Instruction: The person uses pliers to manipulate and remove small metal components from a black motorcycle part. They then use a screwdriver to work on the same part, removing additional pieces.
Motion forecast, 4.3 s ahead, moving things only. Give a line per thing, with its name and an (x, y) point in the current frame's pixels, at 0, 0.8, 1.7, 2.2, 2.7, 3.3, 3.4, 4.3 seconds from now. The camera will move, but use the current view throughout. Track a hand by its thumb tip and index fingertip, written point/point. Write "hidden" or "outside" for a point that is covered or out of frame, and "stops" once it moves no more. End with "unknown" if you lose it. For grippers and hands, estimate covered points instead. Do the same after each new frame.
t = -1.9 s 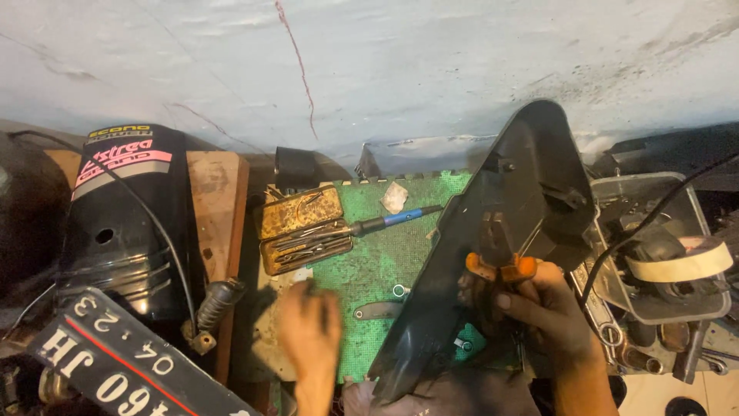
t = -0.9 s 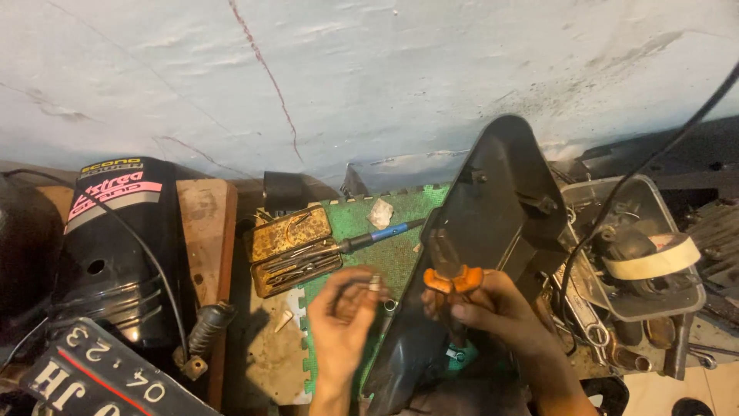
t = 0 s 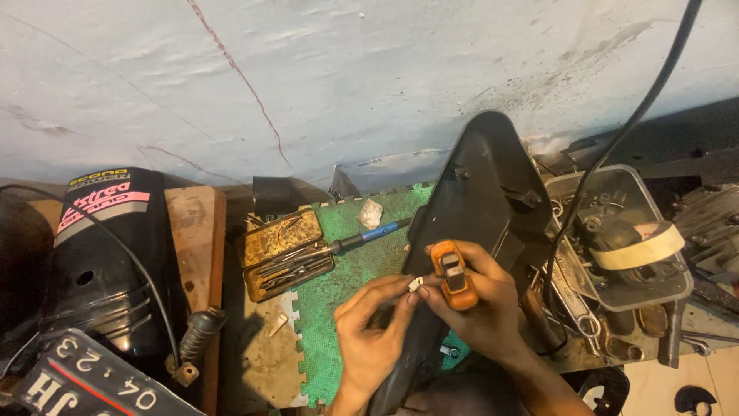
orange-handled pliers: (454, 277) (439, 268) (444, 264) (448, 258) (457, 275) (452, 263) (457, 251) (444, 310)
small metal staple piece: hidden hidden (417, 297) (417, 289) (421, 308) (420, 288) (423, 282) (397, 285)
short silver strip of staples: (416, 283) (408, 290) (333, 298) stops
left hand: (412, 296)/(409, 281) (409, 301)/(403, 293) (387, 312)/(389, 291) (407, 294)/(405, 286) (405, 307)/(398, 280) (414, 291)/(407, 272) (414, 285)/(408, 277) (392, 278)/(391, 259)
right hand: (423, 293)/(425, 276) (421, 300)/(422, 282) (423, 303)/(426, 290) (426, 306)/(426, 286) (430, 305)/(429, 278) (427, 294)/(428, 281) (429, 290)/(429, 276) (440, 349)/(435, 324)

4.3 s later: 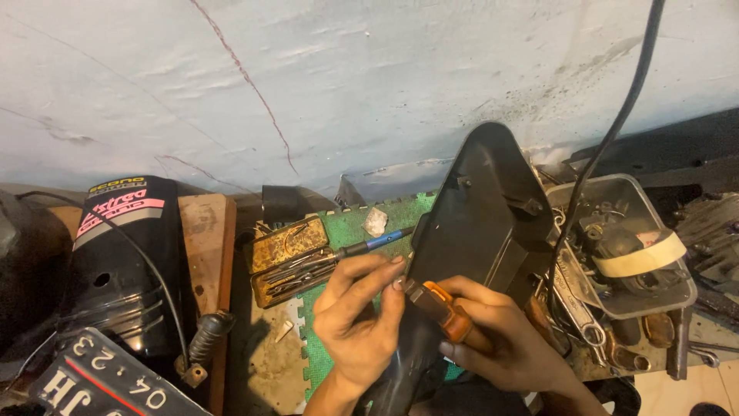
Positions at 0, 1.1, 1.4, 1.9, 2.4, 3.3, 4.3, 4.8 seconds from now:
orange-handled pliers: (447, 312) (442, 298) (446, 297) (457, 310) (459, 314) (455, 306) (458, 285) (455, 306)
small metal staple piece: (401, 284) (395, 278) (401, 278) (414, 294) (415, 302) (418, 288) (416, 276) (416, 279)
left hand: (396, 278)/(395, 259) (391, 281)/(381, 260) (398, 281)/(390, 260) (406, 297)/(405, 282) (408, 307)/(407, 297) (437, 306)/(421, 276) (422, 288)/(415, 266) (410, 278)/(408, 269)
right hand: (443, 350)/(439, 325) (442, 339)/(435, 303) (442, 338)/(437, 302) (457, 346)/(447, 317) (457, 342)/(452, 321) (441, 328)/(433, 292) (455, 304)/(454, 258) (440, 336)/(434, 304)

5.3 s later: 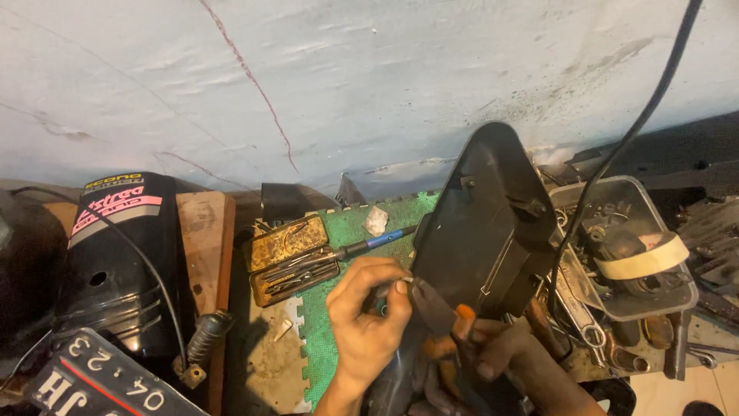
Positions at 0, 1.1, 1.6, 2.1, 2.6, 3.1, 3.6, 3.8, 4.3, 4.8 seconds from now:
orange-handled pliers: (453, 327) (447, 308) (448, 318) (453, 312) (457, 323) (457, 309) (475, 297) (478, 297) (463, 306) (468, 315)
small metal staple piece: (408, 280) (412, 299) (414, 300) (422, 304) (421, 305) (421, 292) (450, 274) (453, 272) (429, 289) (429, 303)
left hand: (400, 281)/(401, 272) (411, 293)/(403, 288) (413, 298)/(406, 288) (417, 303)/(411, 288) (425, 302)/(416, 290) (420, 297)/(411, 280) (445, 284)/(442, 263) (452, 289)/(446, 262) (427, 302)/(424, 276) (425, 311)/(421, 290)
right hand: (493, 362)/(455, 336) (437, 334)/(427, 285) (441, 349)/(425, 301) (449, 334)/(434, 292) (455, 357)/(427, 309) (459, 346)/(435, 296) (479, 331)/(474, 280) (475, 331)/(468, 278) (469, 341)/(451, 279) (469, 341)/(447, 294)

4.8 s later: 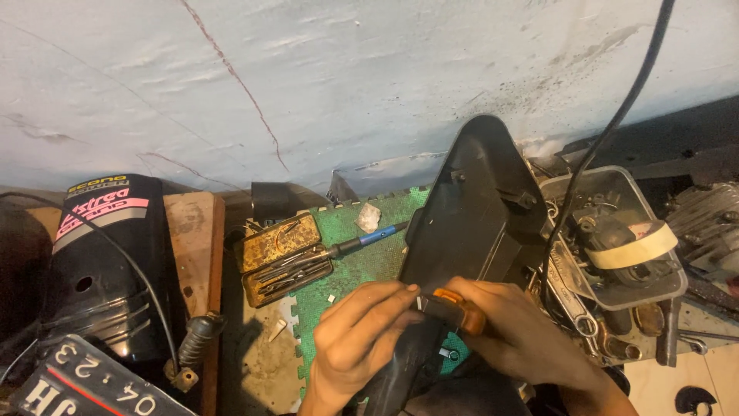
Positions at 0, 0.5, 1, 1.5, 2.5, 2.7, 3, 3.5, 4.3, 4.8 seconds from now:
orange-handled pliers: (458, 312) (440, 298) (438, 296) (446, 299) (457, 291) (449, 299) (450, 303) (452, 306) (462, 324) (459, 328)
small metal staple piece: (419, 302) (405, 296) (404, 286) (407, 289) (405, 296) (407, 292) (412, 294) (414, 301) (419, 328) (397, 303)
left hand: (414, 311)/(409, 290) (400, 302)/(399, 284) (394, 297)/(394, 275) (401, 300)/(401, 278) (402, 308)/(398, 285) (400, 304)/(395, 292) (400, 307)/(399, 295) (410, 303)/(402, 297) (409, 335)/(411, 318) (393, 298)/(387, 292)
right hand: (461, 338)/(437, 292) (446, 325)/(426, 262) (445, 325)/(424, 274) (453, 327)/(436, 279) (458, 314)/(444, 265) (451, 324)/(433, 281) (456, 332)/(432, 281) (446, 318)/(435, 291) (475, 351)/(448, 306) (469, 368)/(435, 321)

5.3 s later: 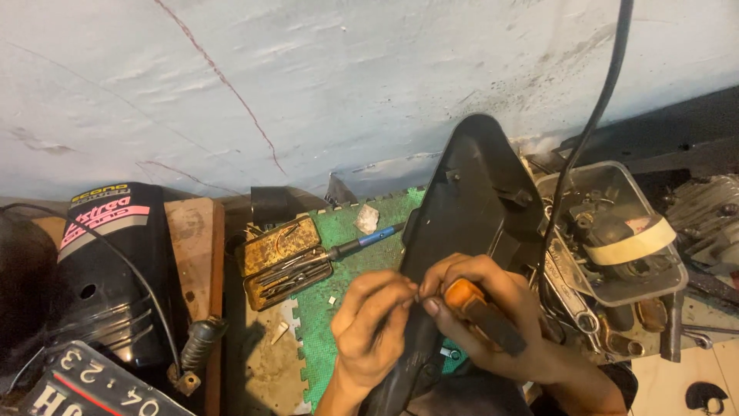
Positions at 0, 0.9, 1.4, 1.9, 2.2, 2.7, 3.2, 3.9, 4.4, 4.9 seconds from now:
orange-handled pliers: (475, 306) (469, 298) (471, 296) (471, 296) (478, 303) (478, 293) (476, 301) (476, 306) (485, 304) (488, 291)
small metal staple piece: (417, 296) (421, 300) (423, 294) (427, 297) (430, 299) (427, 300) (425, 300) (429, 301) (434, 304) (433, 295)
left hand: (406, 292)/(405, 284) (408, 294)/(412, 286) (417, 298)/(413, 283) (428, 298)/(417, 289) (429, 304)/(418, 290) (430, 303)/(421, 290) (425, 303)/(415, 293) (435, 303)/(419, 293) (427, 308)/(423, 297) (426, 299)/(422, 288)
right hand: (431, 307)/(445, 284) (429, 308)/(433, 280) (429, 304)/(439, 276) (428, 309)/(438, 279) (432, 311)/(445, 286) (435, 307)/(442, 277) (433, 313)/(443, 285) (433, 312)/(441, 284) (441, 305)/(450, 285) (445, 300)/(455, 280)

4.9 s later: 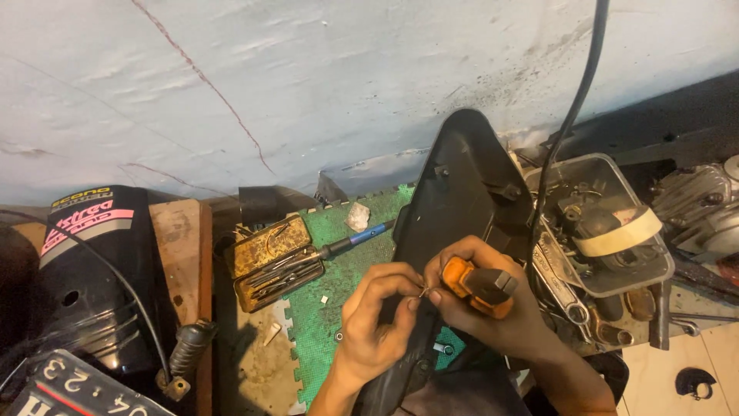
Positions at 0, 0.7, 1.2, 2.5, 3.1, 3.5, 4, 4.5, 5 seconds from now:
orange-handled pliers: (477, 285) (469, 301) (444, 290) (443, 302) (456, 298) (451, 308) (456, 296) (455, 296) (450, 300)
small metal staple piece: (423, 291) (410, 295) (395, 305) (403, 308) (393, 315) (399, 323) (401, 315) stops
left hand: (416, 295)/(411, 285) (402, 290)/(396, 287) (394, 303)/(377, 305) (400, 314)/(388, 320) (395, 323)/(379, 327) (387, 321)/(380, 328) (401, 312)/(388, 323) (398, 310)/(384, 319) (400, 327)/(380, 330)
right hand: (435, 296)/(444, 275) (426, 306)/(436, 282) (440, 297)/(432, 250) (421, 309)/(430, 284) (440, 280)/(463, 258) (453, 309)/(447, 267) (445, 295)/(458, 252) (441, 286)/(452, 257) (442, 299)/(447, 263)

